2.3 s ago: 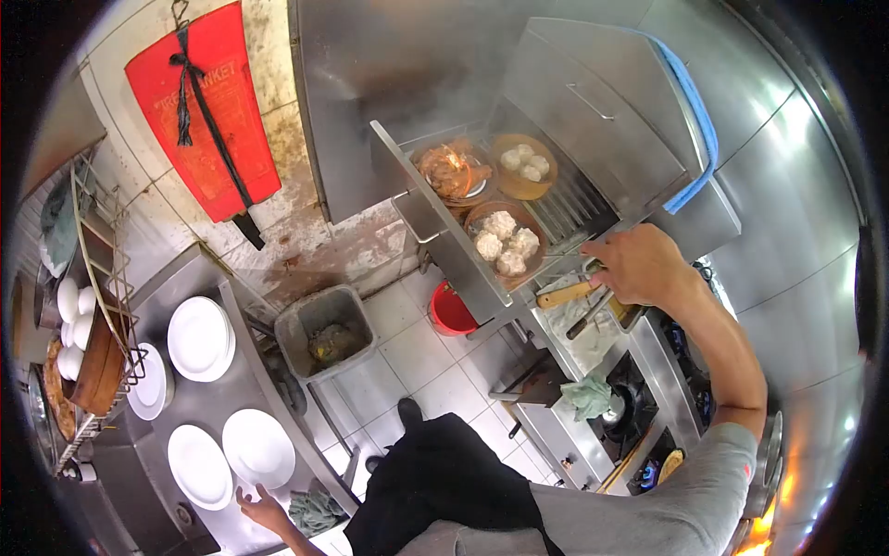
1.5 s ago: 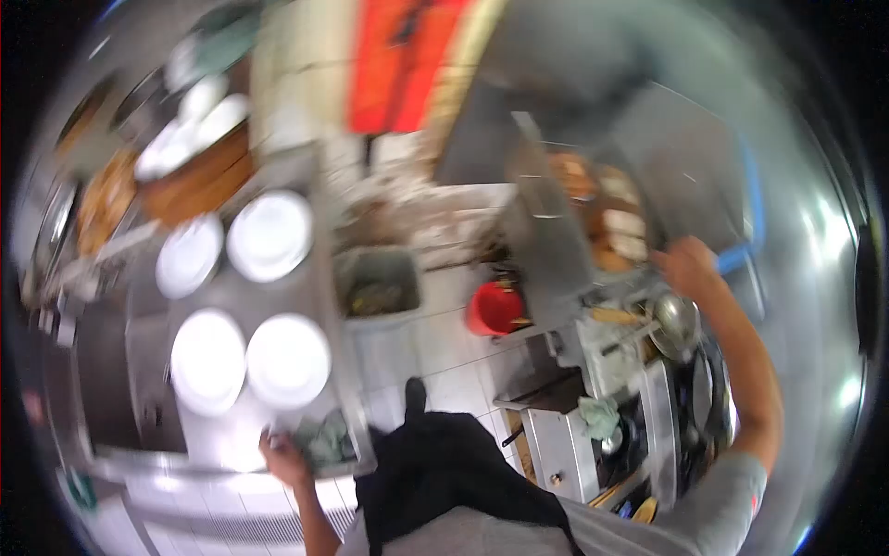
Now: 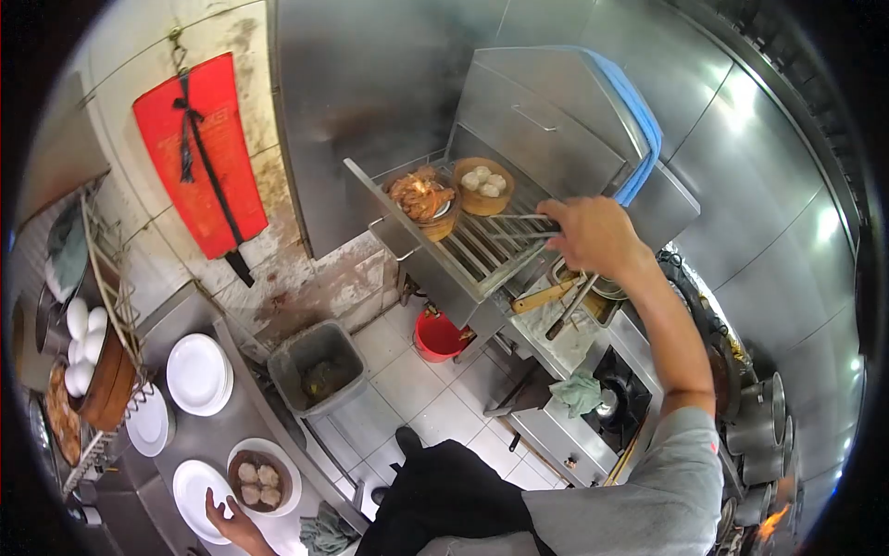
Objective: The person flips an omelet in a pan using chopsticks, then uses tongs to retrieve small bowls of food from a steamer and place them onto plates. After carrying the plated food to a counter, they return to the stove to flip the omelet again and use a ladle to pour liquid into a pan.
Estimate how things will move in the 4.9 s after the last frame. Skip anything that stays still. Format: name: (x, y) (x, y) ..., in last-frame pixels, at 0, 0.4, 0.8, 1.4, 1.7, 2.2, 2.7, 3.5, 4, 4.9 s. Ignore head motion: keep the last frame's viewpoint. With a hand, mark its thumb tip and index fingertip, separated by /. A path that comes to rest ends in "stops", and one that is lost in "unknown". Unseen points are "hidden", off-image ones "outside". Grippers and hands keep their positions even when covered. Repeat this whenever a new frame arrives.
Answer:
metal tongs: (525, 225) (492, 195) (531, 228) (313, 454) (266, 501) (264, 500) (262, 497) (497, 261) (526, 232) (505, 149)
light bamboo basket of dumplings: (482, 185) (479, 185) (510, 206) (283, 425) (248, 486) (251, 477) (250, 479) (451, 197) (504, 227) (508, 232)
left hand: (227, 501)/(208, 492) (245, 463)/(222, 449) (292, 397)/(273, 372) (283, 524)/(272, 522) outside (240, 494)/(225, 475) (237, 495)/(223, 475) (292, 534)/(276, 529) (315, 533)/(307, 525) (224, 393)/(210, 392)
right hand: (549, 247)/(547, 217) (514, 198)/(512, 192) (563, 228)/(561, 228) (349, 427)/(323, 424) (273, 485)/(275, 481) (266, 482)/(267, 479) (268, 480)/(275, 478) (550, 273)/(520, 244) (551, 238)/(549, 226) (481, 183)/(486, 185)

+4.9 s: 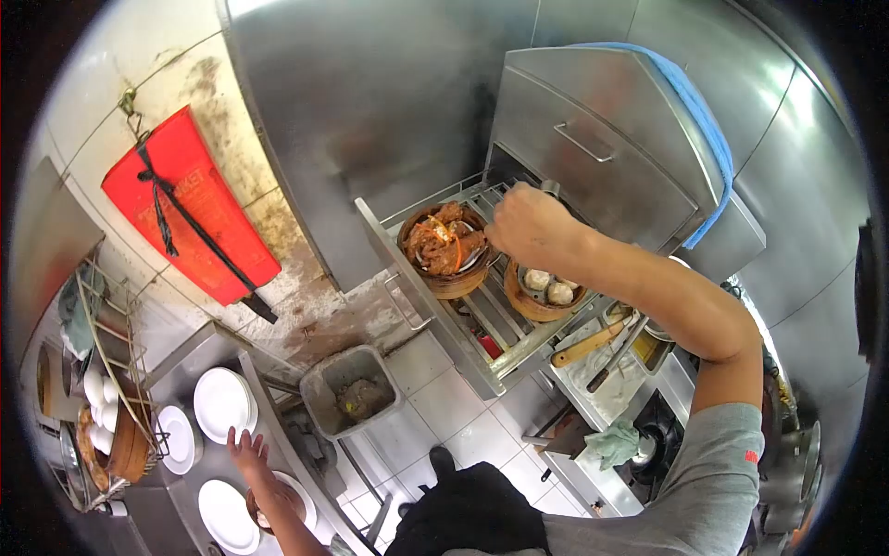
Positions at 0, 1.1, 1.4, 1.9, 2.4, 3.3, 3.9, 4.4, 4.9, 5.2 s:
metal tongs: (545, 192) (553, 198) (558, 230) (505, 347) (562, 420) (622, 433) (571, 396) (496, 364) (494, 352) (493, 372)
bamboo basket of chicken feet: (446, 246) (451, 271) (452, 273) (458, 265) (458, 265) hidden hidden hidden hidden hidden
bamboo basket of chicken feet: hidden hidden hidden hidden hidden hidden (509, 312) (461, 344) (468, 340) (474, 341)
steel steamer drawer: (422, 299) (422, 299) (422, 299) (422, 299) (446, 300) (554, 222) stops
steel steamer drawer: hidden hidden hidden hidden hidden (528, 263) (434, 329) (412, 341) stops
left hand: (244, 434)/(232, 429) (224, 418)/(220, 433) (226, 432)/(228, 440) (312, 361)/(315, 360) (426, 302)/(431, 314) (523, 251)/(519, 258) (424, 338)/(430, 341) (370, 360)/(375, 359) (232, 429)/(221, 440) (230, 425)/(234, 438)
right hand: (512, 238)/(519, 239) (532, 253)/(536, 253) (531, 277)/(533, 271) (530, 389)/(525, 339) (571, 454)/(555, 415) (621, 461)/(612, 430) (589, 425)/(595, 397) (522, 360)/(517, 352) (515, 356)/(508, 346) (518, 376)/(503, 363)

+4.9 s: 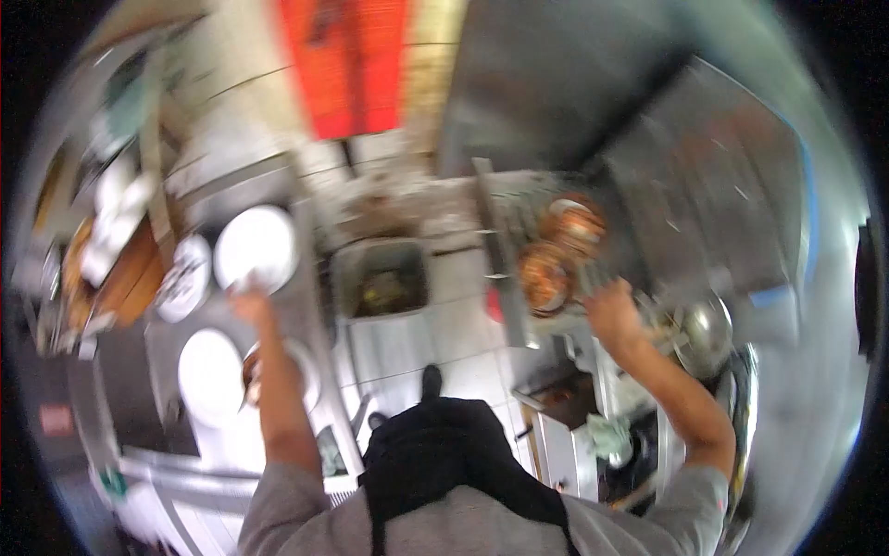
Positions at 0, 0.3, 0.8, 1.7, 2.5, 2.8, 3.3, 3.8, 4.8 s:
metal tongs: (579, 300) (568, 318) (590, 319) hidden hidden (654, 241) (641, 239) (611, 271) (394, 487)
bamboo basket of chicken feet: (547, 278) (551, 281) (570, 282) (453, 305) (379, 314) (382, 322) (401, 317) (411, 311) hidden
bamboo basket of chicken feet: (572, 225) (572, 225) (572, 225) (572, 225) (572, 225) (572, 225) (572, 227) (590, 243) (350, 379)
white plate: (256, 249) (257, 252) (254, 275) (444, 339) (409, 334) (415, 337) (431, 332) (430, 332) (362, 408)
left hand: (252, 281)/(234, 290) (247, 276)/(246, 291) (257, 302)/(247, 303) (398, 328)/(426, 314) (349, 353)/(372, 330) (352, 358)/(370, 332) (361, 351)/(388, 324) (362, 349)/(387, 324) (314, 420)/(324, 396)
right hand: (598, 312)/(593, 300) (591, 332)/(580, 314) (610, 342)/(597, 317) (533, 390)/(534, 380) (641, 296)/(641, 290) (630, 256)/(631, 254) (617, 254)/(622, 254) (633, 287)/(632, 285) (449, 522)/(431, 505)

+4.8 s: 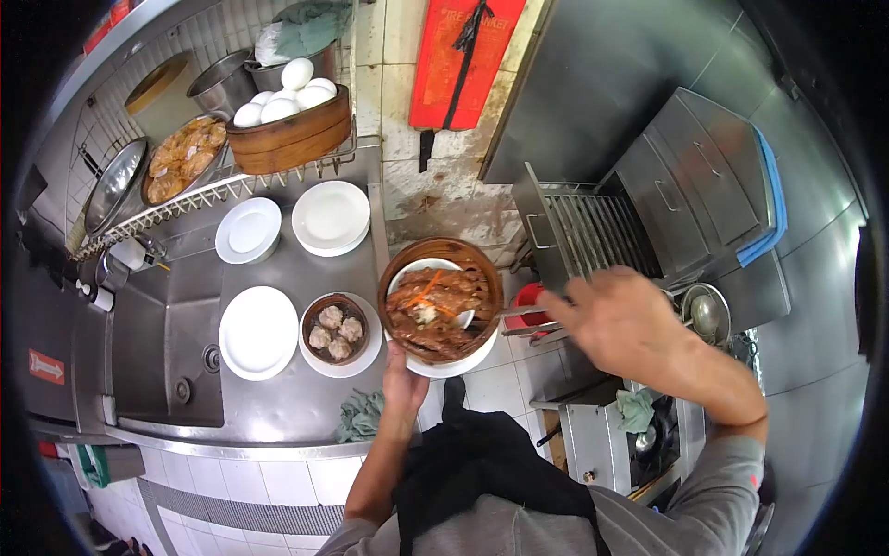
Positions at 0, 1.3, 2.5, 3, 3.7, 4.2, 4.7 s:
metal tongs: (528, 321) (522, 278) (364, 145) (374, 172) (374, 172) (374, 172) hidden
dark bamboo basket of dumplings: (335, 329) (335, 329) (335, 329) (335, 329) (335, 329) (338, 311) (208, 449)
bamboo basket of chicken feet: (440, 300) (326, 338) (309, 391) (269, 455) (234, 485) (201, 512) (181, 539)
white plate: (342, 336) (342, 336) (342, 336) (342, 336) (342, 336) (341, 317) (217, 449)
white plate: (446, 332) (412, 319) hidden (282, 443) (245, 482) (206, 534) outside
steel steamer drawer: (542, 234) (557, 237) (576, 209) (576, 209) hidden hidden hidden
left hand: (398, 343)/(407, 323) (374, 369)/(371, 348) (276, 429)/(291, 407) (255, 489)/(270, 467) (248, 528)/(247, 505) outside/(220, 538) outside
right hand: (587, 320)/(573, 302) (531, 264)/(537, 263) (364, 118)/(350, 116) (350, 270)/(339, 259) (359, 315)/(366, 309) (369, 319)/(370, 309) (242, 435)/(240, 422)

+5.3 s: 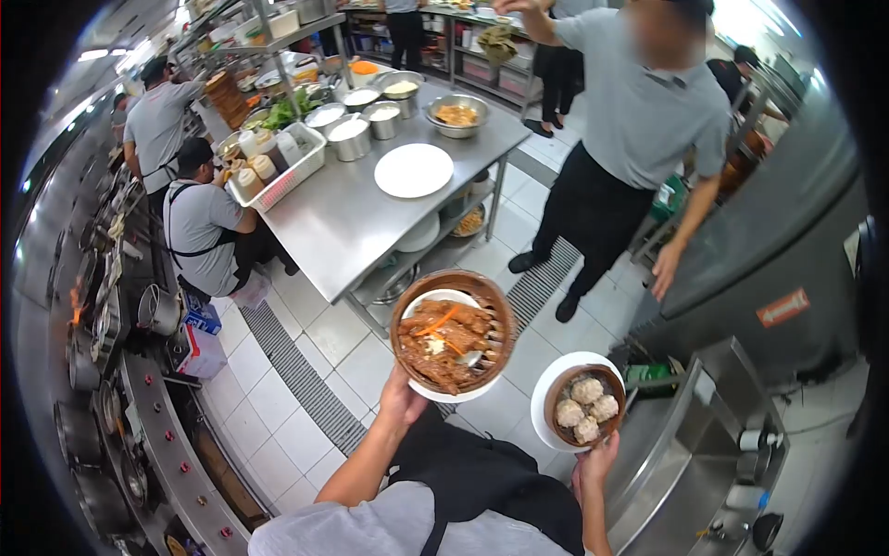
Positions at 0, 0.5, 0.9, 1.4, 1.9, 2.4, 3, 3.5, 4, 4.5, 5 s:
dark bamboo basket of dumplings: (585, 406) (415, 249) (374, 222) (363, 213) (363, 213) (363, 213) hidden hidden hidden hidden hidden
bamboo basket of chicken feet: (451, 331) (305, 249) (290, 238) (294, 207) (291, 205) (291, 205) hidden hidden hidden hidden hidden
white plate: (576, 402) (413, 254) (377, 228) (364, 218) (364, 218) (364, 218) hidden hidden hidden hidden hidden
white plate: (451, 357) (311, 260) (304, 247) (301, 216) (284, 222) (187, 275) hidden hidden hidden hidden hidden
leaf-wrapped rice dumpling: (499, 42) (499, 42) (499, 42) (450, 116) (387, 158) (203, 335) (94, 392) (101, 406) (110, 409) stops
left hand: (409, 358)/(419, 341) (285, 276)/(294, 268) (282, 265)/(289, 261) (271, 236)/(284, 232) (269, 235)/(265, 248) (193, 356)/(177, 339) (96, 393)/(97, 402) (96, 418)/(94, 424) (232, 500)/(230, 502) (212, 506)/(217, 514) (256, 480)/(268, 486)
right hand: (595, 431)/(609, 422) (445, 266)/(452, 257) (407, 234)/(410, 228) (418, 87)/(441, 72) (345, 135)/(343, 130) (178, 333)/(180, 325) (87, 384)/(87, 383) (96, 399)/(96, 399) (89, 394)/(89, 394) (167, 404)/(169, 406) (196, 443)/(198, 450)

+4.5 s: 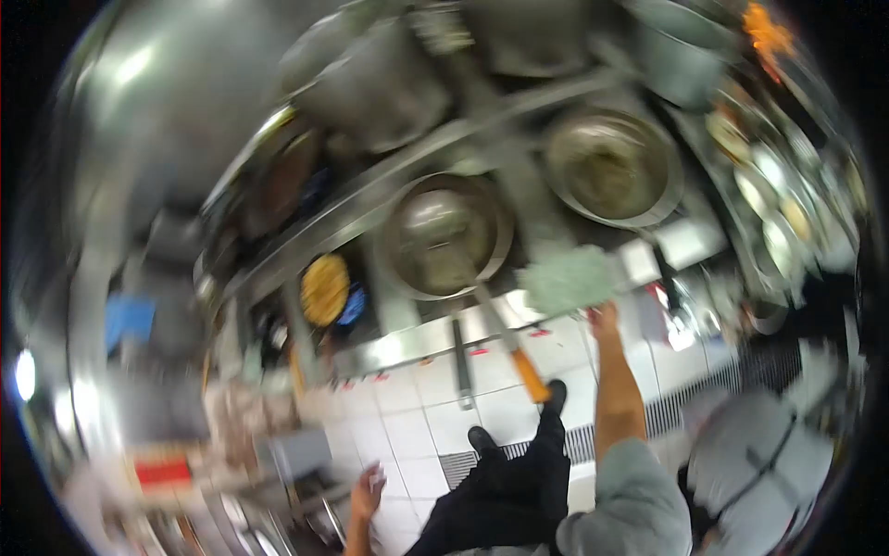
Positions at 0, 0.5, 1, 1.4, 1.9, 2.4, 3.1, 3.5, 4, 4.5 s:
small frying pan with omelet: (325, 289) (325, 289) (325, 295) (320, 300) (321, 292) (321, 292) (314, 297) (306, 300) (281, 310) (281, 310)
long wooden chopstick: (294, 361) (294, 361) (294, 361) (294, 361) (294, 361) (291, 345) (274, 370) (268, 370) (279, 361) (256, 313)
long wooden chopstick: (298, 359) (298, 359) (298, 359) (298, 359) (298, 359) (294, 344) (276, 370) (271, 370) (289, 353) (290, 339)
left hand: (381, 481)/(374, 469) (412, 526)/(409, 519) (372, 530)/(370, 524) (371, 520)/(371, 514) (302, 410)/(296, 400) (305, 379)/(293, 372) (284, 403)/(286, 396) (275, 406)/(277, 395) (279, 397)/(281, 387) (240, 329)/(248, 318)
right hand: (599, 298)/(597, 294) (492, 434)/(484, 425) (327, 358)/(332, 367) (326, 364)/(332, 373) (336, 365)/(345, 368) (330, 422)/(337, 420) (326, 365)/(341, 366) (320, 369)/(336, 368) (281, 387)/(285, 386) (294, 355)/(302, 352)

